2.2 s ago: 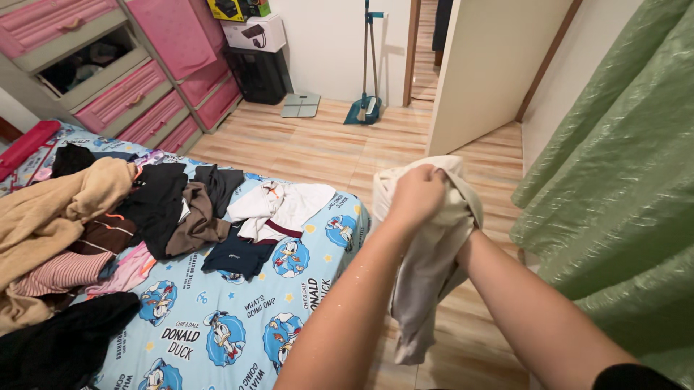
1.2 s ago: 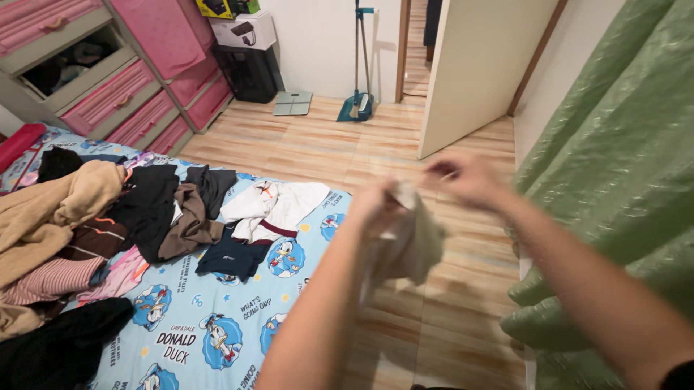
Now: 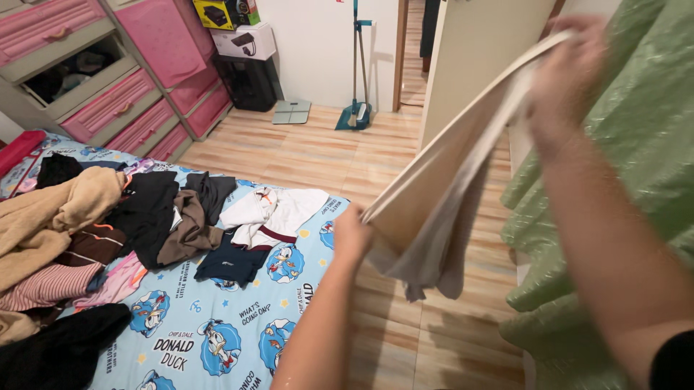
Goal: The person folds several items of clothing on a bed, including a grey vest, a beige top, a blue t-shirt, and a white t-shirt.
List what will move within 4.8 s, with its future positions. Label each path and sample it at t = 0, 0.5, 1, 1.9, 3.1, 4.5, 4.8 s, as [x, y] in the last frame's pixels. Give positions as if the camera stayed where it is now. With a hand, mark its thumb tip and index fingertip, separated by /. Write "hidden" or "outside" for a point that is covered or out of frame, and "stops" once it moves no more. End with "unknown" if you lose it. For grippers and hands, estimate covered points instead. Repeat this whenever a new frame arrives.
beige t-shirt: [445, 200] [458, 206] [415, 201] [390, 183] [403, 164] [229, 206] [204, 237]
left hand: [365, 221]/[365, 213] [302, 212]/[306, 207] [246, 149]/[249, 146] [196, 102]/[207, 87] [177, 129]/[161, 144] [200, 266]/[206, 256] [86, 342]/[91, 333]
right hand: [567, 40]/[556, 28] [675, 67]/[671, 56] [653, 82]/[645, 76] [643, 56]/[647, 65] [634, 7]/[643, 1] outside/[89, 0] [170, 17]/[167, 21]

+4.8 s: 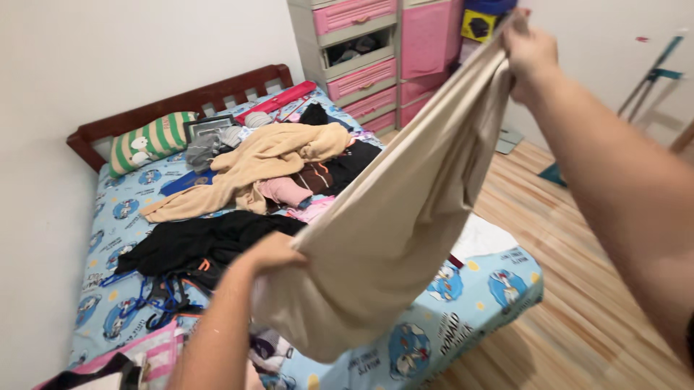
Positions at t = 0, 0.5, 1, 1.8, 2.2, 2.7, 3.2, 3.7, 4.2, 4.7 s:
beige t-shirt: [390, 222] [312, 161] [344, 235] [365, 272] [369, 268] [369, 268] [363, 256] [370, 255] [371, 254] [371, 247]
left hand: [303, 262]/[303, 255] [167, 162]/[167, 155] [266, 306]/[272, 295] [319, 338]/[314, 337] [350, 268]/[340, 255] [286, 243]/[279, 236] [271, 225]/[262, 219] [280, 222]/[279, 230] [286, 241]/[272, 241] [281, 253]/[276, 247]
right hand: [509, 27]/[501, 29] [467, 41]/[463, 46] [454, 183]/[451, 190] [446, 262]/[450, 259] [383, 260]/[378, 244] [402, 203]/[402, 193] [391, 186]/[404, 172] [398, 186]/[403, 188] [402, 181]/[405, 188] [412, 183]/[415, 182]

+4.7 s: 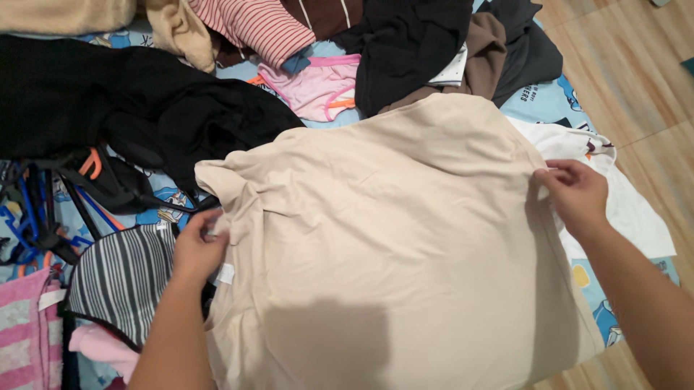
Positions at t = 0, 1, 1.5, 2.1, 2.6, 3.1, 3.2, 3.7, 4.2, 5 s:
beige t-shirt: [396, 255] [373, 291] outside [438, 247] [429, 259] [432, 288] [446, 290] [446, 290] [446, 290] [422, 265]
left hand: [226, 234]/[218, 214] [73, 223]/[83, 209] unknown
right hand: [535, 174]/[540, 166] [662, 181]/[644, 170] outside [651, 281]/[657, 259] [620, 306]/[615, 301] [631, 326]/[629, 314] [659, 305]/[661, 281] [406, 306]/[408, 263] [394, 230]/[399, 199] [393, 199]/[399, 187]

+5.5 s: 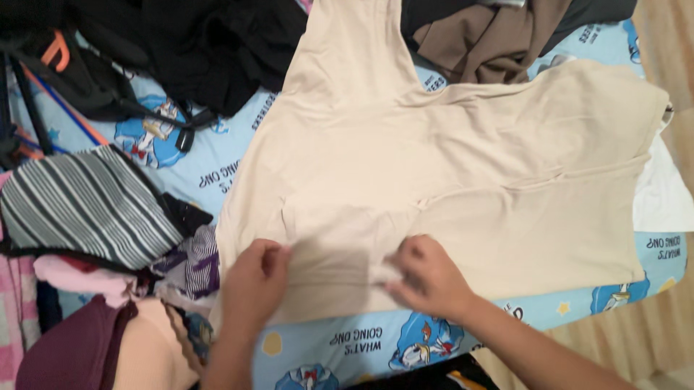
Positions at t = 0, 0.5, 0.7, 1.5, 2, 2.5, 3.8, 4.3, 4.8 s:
beige t-shirt: [423, 190] [407, 193] [404, 196] [413, 192] [420, 193] [403, 203] [400, 241] [408, 233] [400, 239]
left hand: [287, 251]/[278, 250] [282, 271]/[275, 281] [285, 281]/[264, 269] [267, 189]/[264, 173] [265, 100]/[250, 100] [224, 166]/[222, 154] [259, 299]/[247, 293] [227, 186]/[216, 177] [296, 226]/[287, 207]
right hand: [389, 284]/[392, 260] [373, 268]/[369, 239] [376, 282]/[374, 240] [470, 161]/[475, 135] [529, 107]/[543, 72] [611, 164]/[609, 152] [390, 283]/[374, 252] [344, 236]/[338, 224] [353, 218]/[358, 191]

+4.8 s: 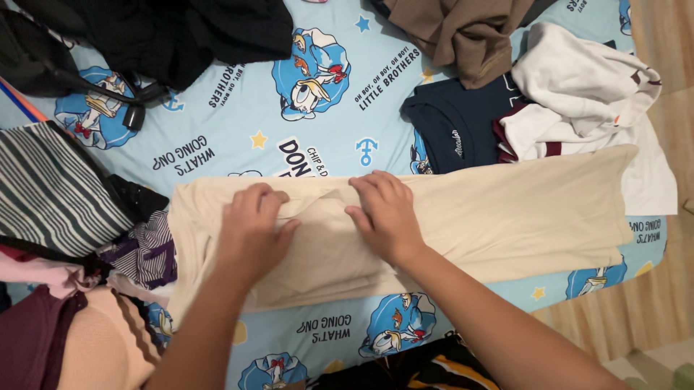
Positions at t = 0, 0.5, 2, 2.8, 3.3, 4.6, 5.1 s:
beige t-shirt: [401, 233] [406, 234] [410, 238] [421, 227] [409, 228] stops
left hand: [289, 221]/[279, 200] [263, 211]/[262, 207] [359, 224]/[334, 191] [476, 219]/[457, 181] [462, 225]/[459, 190] [464, 232]/[468, 211] [462, 205]/[437, 171]
right hand: [350, 210]/[355, 182] [352, 209]/[362, 187] [552, 193]/[579, 163] [594, 155]/[602, 155] [487, 242]/[483, 215] [477, 235]/[474, 210] [534, 205]/[561, 172]

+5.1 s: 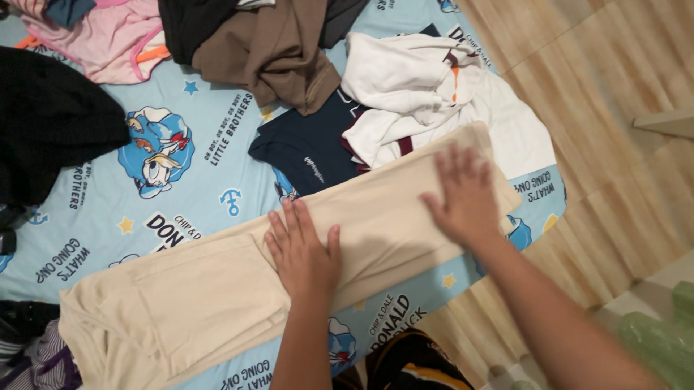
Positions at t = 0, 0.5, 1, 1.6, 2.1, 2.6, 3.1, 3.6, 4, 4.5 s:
beige t-shirt: [298, 265] [298, 265] [298, 265] [298, 246] [330, 246] [330, 246] [330, 246] [327, 254] [323, 266] [316, 266]
left hand: [334, 228]/[297, 202] [238, 286]/[222, 262] [139, 285]/[103, 264] [44, 293]/[43, 283] [180, 290]/[172, 267] [145, 304]/[114, 284] [289, 288]/[265, 260] [372, 306]/[373, 285] [386, 294]/[386, 284] [393, 288]/[387, 281]
right hand: [421, 196]/[437, 153] [259, 288]/[246, 256] [201, 303]/[192, 257] [200, 299]/[188, 255] [200, 294]/[184, 254] [263, 261]/[267, 213] [367, 221]/[385, 178] [499, 199]/[525, 174] [532, 202]/[544, 200] [515, 200]/[538, 188]

